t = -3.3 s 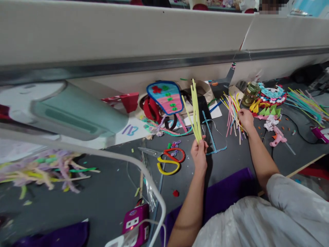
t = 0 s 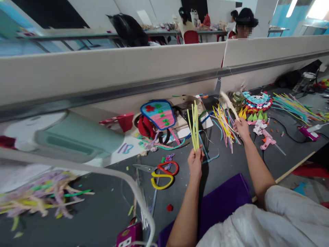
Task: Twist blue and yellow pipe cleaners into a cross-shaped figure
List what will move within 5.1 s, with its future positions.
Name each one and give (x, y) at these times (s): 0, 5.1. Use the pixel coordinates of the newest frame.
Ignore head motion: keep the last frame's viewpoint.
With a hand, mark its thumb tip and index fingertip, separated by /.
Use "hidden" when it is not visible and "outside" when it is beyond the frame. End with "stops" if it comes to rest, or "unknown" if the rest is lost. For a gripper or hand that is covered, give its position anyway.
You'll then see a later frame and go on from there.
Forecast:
bunch of yellow pipe cleaners: (195, 129) (216, 119)
left hand: (201, 149)/(203, 146) (221, 127)/(220, 129)

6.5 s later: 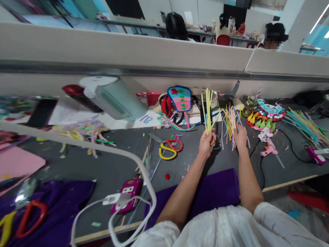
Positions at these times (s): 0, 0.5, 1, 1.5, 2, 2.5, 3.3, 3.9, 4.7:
bunch of yellow pipe cleaners: (208, 114) (222, 115) (232, 125) stops
blue pipe cleaner and wire frame: (215, 137) (215, 137) (215, 137) (215, 137) (215, 137) (213, 120) (184, 110) (183, 110) (187, 109)
single yellow pipe cleaner: hidden hidden hidden hidden (209, 127) (214, 108) (223, 118) (217, 113) (206, 119)
left hand: (212, 131)/(214, 131) (224, 143)/(223, 142) (211, 137)/(211, 136) (200, 138)/(201, 137) (201, 142)/(202, 139) (204, 136)/(205, 135) (190, 130)/(191, 129) stops
right hand: (235, 129)/(235, 126) (221, 130)/(220, 132) (239, 128)/(237, 128) (239, 125)/(238, 126) (210, 132)/(211, 132) (212, 119)/(215, 118) (214, 115)/(215, 111) (216, 112)/(217, 115) (208, 116)/(210, 119)

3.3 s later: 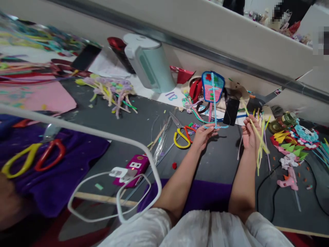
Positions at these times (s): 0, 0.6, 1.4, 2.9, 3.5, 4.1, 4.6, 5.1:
single yellow pipe cleaner: (256, 130) (250, 121) (234, 122) (218, 127) (212, 128) (212, 128) (213, 128) (215, 127)
right hand: (248, 123)/(250, 117) (251, 119)/(248, 122) (239, 120)/(238, 123) (236, 123)/(236, 125) (231, 125)/(230, 125) (234, 124)/(234, 127) (235, 124)/(234, 126) (239, 123)/(238, 125)

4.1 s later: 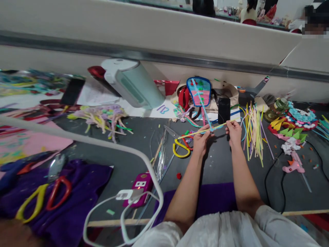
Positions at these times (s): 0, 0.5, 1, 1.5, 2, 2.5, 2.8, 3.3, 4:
blue pipe cleaner and wire frame: (203, 106) (203, 107) (204, 107) (208, 110) (214, 109) (215, 112) (217, 116) (216, 119) (218, 117)
single yellow pipe cleaner: (207, 130) (208, 131) (210, 129) (209, 130) (206, 134) (210, 130) (216, 127) (219, 129) (221, 127)
right hand: (228, 121)/(228, 124) (228, 121)/(228, 124) (232, 120)/(232, 122) (219, 125)/(216, 124) (202, 134)/(196, 134) (205, 133)/(201, 133) (217, 126)/(215, 128) (219, 125)/(218, 127) (224, 123)/(223, 124)

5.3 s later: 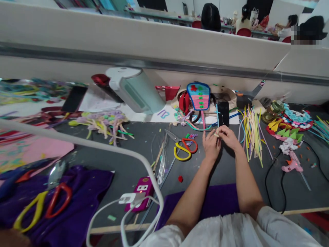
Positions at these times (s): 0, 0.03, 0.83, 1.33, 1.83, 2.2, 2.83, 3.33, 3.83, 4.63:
blue pipe cleaner and wire frame: (217, 118) (218, 118) (215, 118) (219, 118) (218, 118) (215, 118) (200, 108) (209, 111) (209, 114) (206, 110)
single yellow pipe cleaner: (218, 133) (219, 132) (214, 132) (212, 133) (214, 136) (210, 136) (207, 134) (209, 134) stops
left hand: (219, 139)/(221, 135) (219, 138)/(221, 135) (213, 133)/(211, 134) (213, 133)/(212, 133) (216, 134)/(214, 136) (213, 134)/(211, 136) (206, 132)/(207, 133) (206, 133)/(206, 135) (211, 132)/(211, 134) (213, 132)/(212, 132)
right hand: (218, 133)/(215, 134) (219, 132)/(216, 133) (225, 131)/(222, 131) (220, 133)/(218, 133) (219, 132)/(218, 134) (215, 134)/(213, 136) (214, 136)/(212, 136) (216, 133)/(215, 135) (219, 133)/(218, 133) (215, 131)/(217, 134)

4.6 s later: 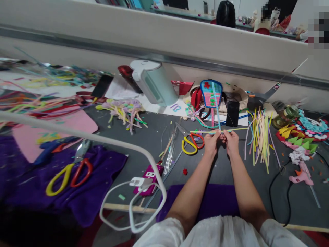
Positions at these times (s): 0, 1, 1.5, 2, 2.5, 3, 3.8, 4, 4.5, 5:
blue pipe cleaner and wire frame: (216, 108) (218, 108) (219, 108) (215, 109) (214, 109) (213, 106) (213, 107) (216, 104) (223, 106) (223, 104)
left hand: (221, 131)/(220, 130) (222, 132)/(222, 130) (223, 132)/(222, 129) (223, 132)/(221, 130) (223, 132)/(220, 130) (221, 132)/(218, 130) (222, 132)/(219, 130) (223, 132)/(220, 129) (215, 128)/(215, 127) (214, 128)/(213, 128)
right hand: (224, 130)/(224, 133) (224, 130)/(226, 130) (226, 130)/(226, 130) (227, 129)/(228, 131) (232, 128)/(232, 131) (230, 129)/(230, 130) (234, 128)/(234, 130) (235, 127)/(235, 129) (238, 127)/(238, 129) (238, 127)/(237, 129)

